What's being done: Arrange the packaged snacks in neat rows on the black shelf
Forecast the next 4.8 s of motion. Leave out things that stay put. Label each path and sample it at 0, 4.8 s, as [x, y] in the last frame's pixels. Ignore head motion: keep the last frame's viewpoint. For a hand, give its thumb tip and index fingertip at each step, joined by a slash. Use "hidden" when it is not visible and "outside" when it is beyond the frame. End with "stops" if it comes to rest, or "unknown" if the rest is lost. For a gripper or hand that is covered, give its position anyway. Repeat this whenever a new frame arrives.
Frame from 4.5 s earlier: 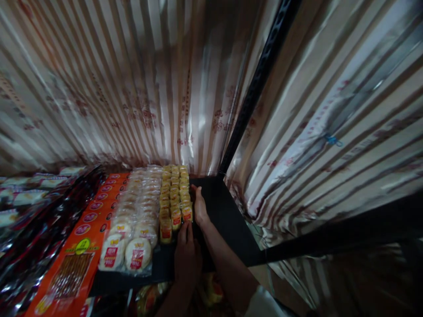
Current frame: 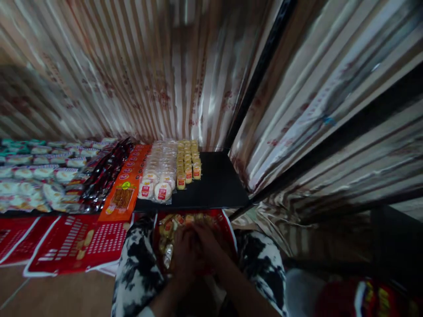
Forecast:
left hand: [191, 234]/[195, 231] [189, 221]/[189, 220]

